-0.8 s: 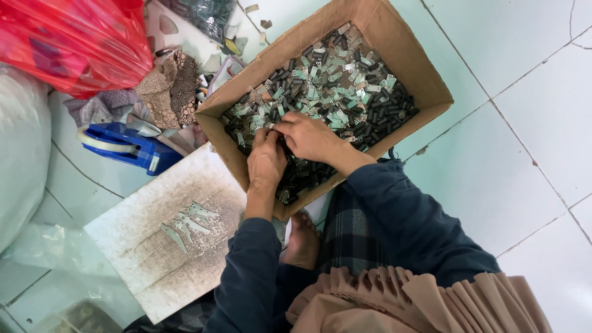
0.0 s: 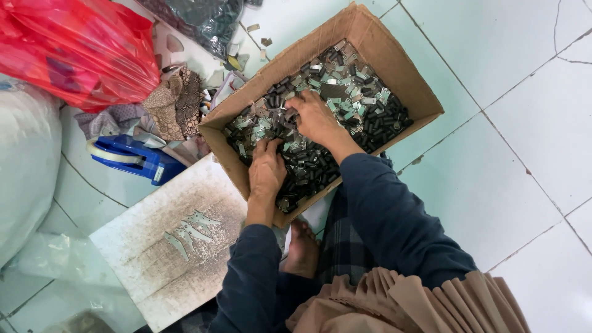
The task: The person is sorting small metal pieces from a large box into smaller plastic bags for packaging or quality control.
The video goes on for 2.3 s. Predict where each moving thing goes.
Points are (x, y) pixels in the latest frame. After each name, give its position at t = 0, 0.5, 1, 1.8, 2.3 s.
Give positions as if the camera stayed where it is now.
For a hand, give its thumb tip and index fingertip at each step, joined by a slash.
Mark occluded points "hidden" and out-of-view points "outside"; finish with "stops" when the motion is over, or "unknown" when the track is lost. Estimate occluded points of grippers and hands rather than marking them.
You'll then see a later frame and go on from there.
left hand: (278, 156)/(281, 142) (273, 150)/(270, 132) (276, 150)/(275, 133) stops
right hand: (298, 116)/(287, 105) (286, 141)/(277, 138) (298, 119)/(283, 102) (325, 108)/(314, 108) (318, 97)/(303, 69)

